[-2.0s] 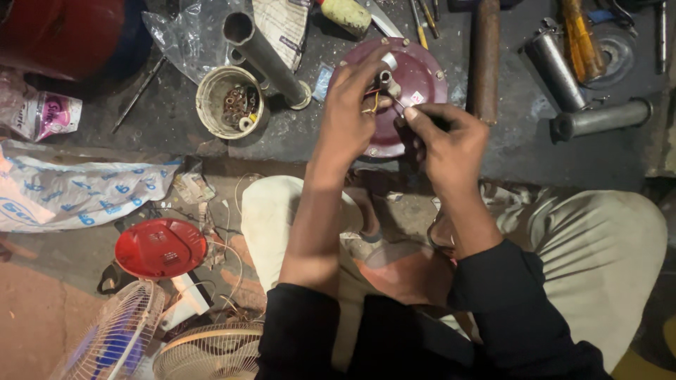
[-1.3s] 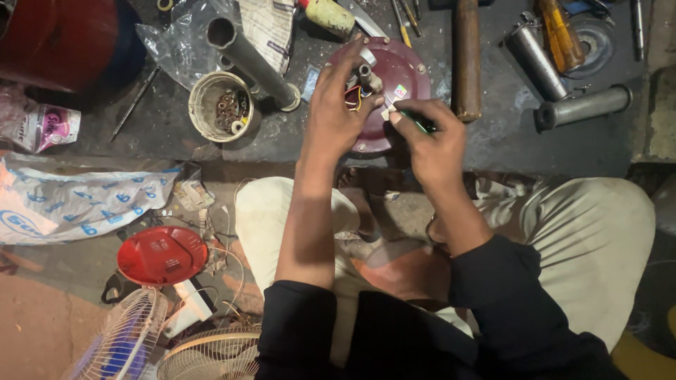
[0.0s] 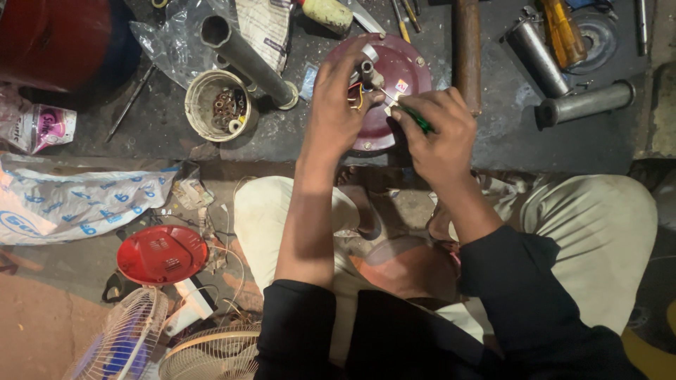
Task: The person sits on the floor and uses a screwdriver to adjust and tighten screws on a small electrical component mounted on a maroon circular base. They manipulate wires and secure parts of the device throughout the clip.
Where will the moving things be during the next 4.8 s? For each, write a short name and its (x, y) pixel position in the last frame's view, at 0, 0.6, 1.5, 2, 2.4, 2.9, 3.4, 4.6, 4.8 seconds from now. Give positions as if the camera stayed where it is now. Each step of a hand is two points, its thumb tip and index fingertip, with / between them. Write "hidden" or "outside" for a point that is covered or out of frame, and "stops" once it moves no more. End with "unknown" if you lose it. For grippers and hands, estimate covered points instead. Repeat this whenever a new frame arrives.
green-handled screwdriver: (408, 112) (399, 106) (404, 112) (399, 120) (432, 110) (442, 96) (429, 90) (419, 119) (415, 116)
left hand: (380, 97)/(367, 43) (376, 95)/(371, 41) (375, 96)/(367, 46) (375, 98)/(369, 42) (359, 122)/(373, 88) (387, 119)/(392, 99) (395, 121)/(389, 95) (377, 104)/(374, 105) (376, 103)/(373, 104)
right hand: (399, 111)/(403, 99) (402, 104)/(401, 103) (387, 114)/(399, 101) (399, 100)/(396, 115) (410, 112)/(422, 117) (413, 102)/(426, 91) (401, 101)/(415, 80) (407, 122)/(412, 106) (403, 120)/(409, 104)

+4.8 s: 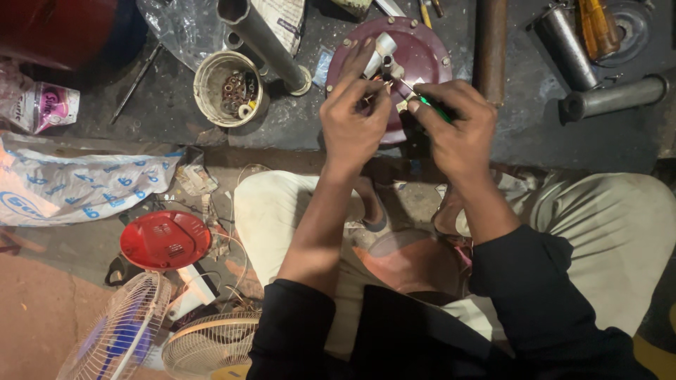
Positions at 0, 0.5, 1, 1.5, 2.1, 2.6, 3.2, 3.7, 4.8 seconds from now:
green-handled screwdriver: (427, 101) (422, 100) (435, 106) (418, 87) (427, 86) (413, 105) (427, 95) (453, 90) (456, 83)
left hand: (384, 87)/(381, 88) (384, 86)/(381, 89) (384, 91)/(378, 99) (389, 84)/(386, 82) (370, 114)/(371, 73) (369, 97)/(375, 80) (391, 92)/(394, 88) (392, 92)/(390, 88) (397, 96)/(396, 93)
right hand: (413, 105)/(420, 88) (409, 100)/(418, 88) (420, 107)/(433, 92) (409, 94)/(416, 72) (419, 96)/(429, 74) (386, 117)/(404, 83) (408, 95)/(423, 70) (420, 93)/(436, 80) (432, 87)/(446, 70)

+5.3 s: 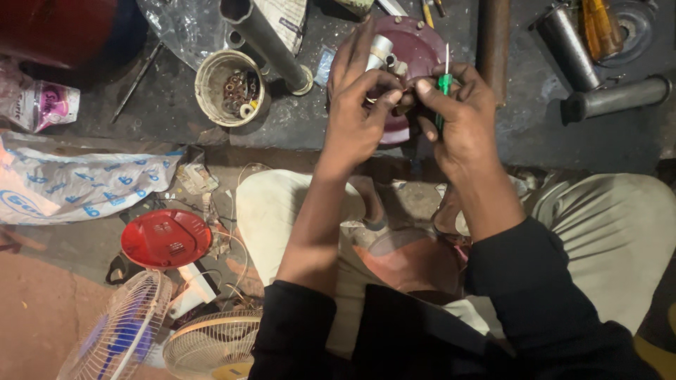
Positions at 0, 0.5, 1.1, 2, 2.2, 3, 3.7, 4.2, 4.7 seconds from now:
green-handled screwdriver: (444, 84) (442, 81) (443, 70) (440, 69) (442, 70) (437, 100) (428, 110) (425, 108) (415, 102)
left hand: (400, 94)/(394, 91) (396, 97)/(392, 92) (386, 92)/(382, 86) (383, 88)/(383, 82) (383, 88)/(384, 78) (392, 84)/(379, 70) (391, 78)/(384, 53) (392, 83)/(382, 55) (396, 90)/(383, 53)
right hand: (422, 85)/(435, 70) (406, 85)/(429, 60) (401, 67)/(425, 46) (401, 68)/(422, 49) (401, 70)/(422, 48) (424, 106)/(432, 80) (417, 113)/(419, 95) (418, 110)/(419, 95) (419, 106)/(414, 104)

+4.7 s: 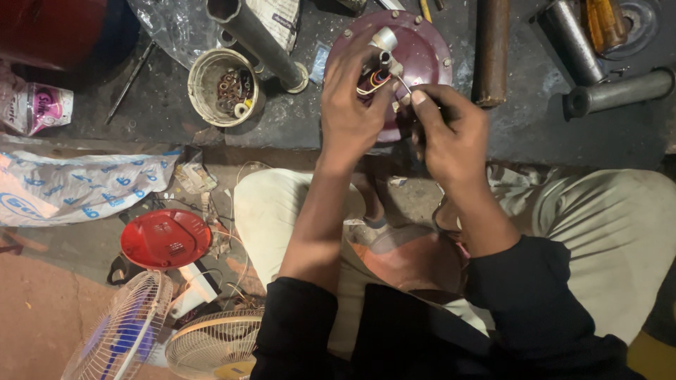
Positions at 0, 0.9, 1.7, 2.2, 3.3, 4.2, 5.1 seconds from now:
green-handled screwdriver: (412, 97) (415, 98) (416, 104) (417, 104) (426, 103) (430, 78) (426, 106)
right hand: (416, 100)/(411, 99) (408, 97)/(419, 90) (406, 99)/(412, 91) (404, 105)/(418, 93) (416, 102)/(431, 89) (406, 86)/(416, 62) (415, 112)/(422, 93)

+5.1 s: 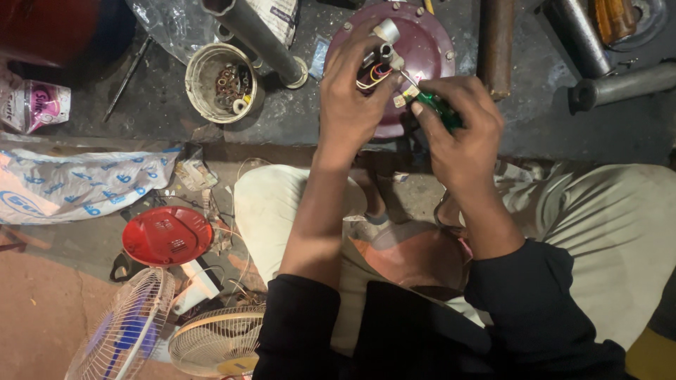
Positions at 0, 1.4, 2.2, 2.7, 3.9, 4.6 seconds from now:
green-handled screwdriver: (429, 99) (429, 100) (412, 87) (427, 97) (417, 101) (419, 110)
right hand: (417, 106)/(425, 86) (413, 91)/(427, 85) (419, 84)/(424, 85) (405, 93)/(422, 84) (414, 87)/(415, 88) (414, 76)/(405, 90)

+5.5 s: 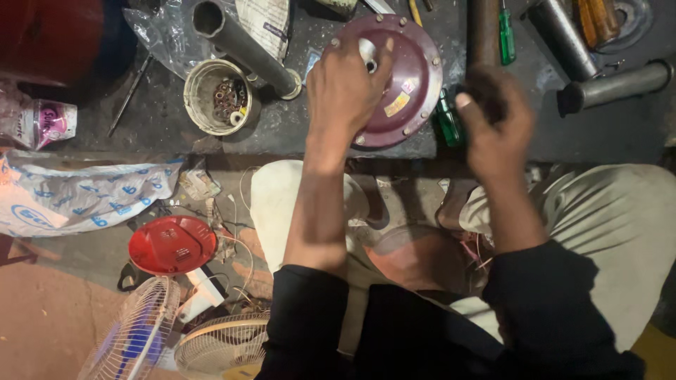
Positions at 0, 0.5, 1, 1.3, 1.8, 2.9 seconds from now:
maroon ceiling fan motor: (379, 80) (469, 142) (409, 150) (387, 115) (392, 132) (383, 95)
left hand: (392, 44)/(363, 39) (395, 56)/(391, 99) (433, 70)/(397, 80) (392, 66)/(365, 50) (363, 67)/(340, 82) (380, 57)/(365, 50)
right hand: (461, 101)/(476, 72) (496, 78)/(444, 52) (406, 156)/(388, 157) (404, 179)/(390, 186) (405, 175)/(392, 175) (480, 93)/(434, 76)

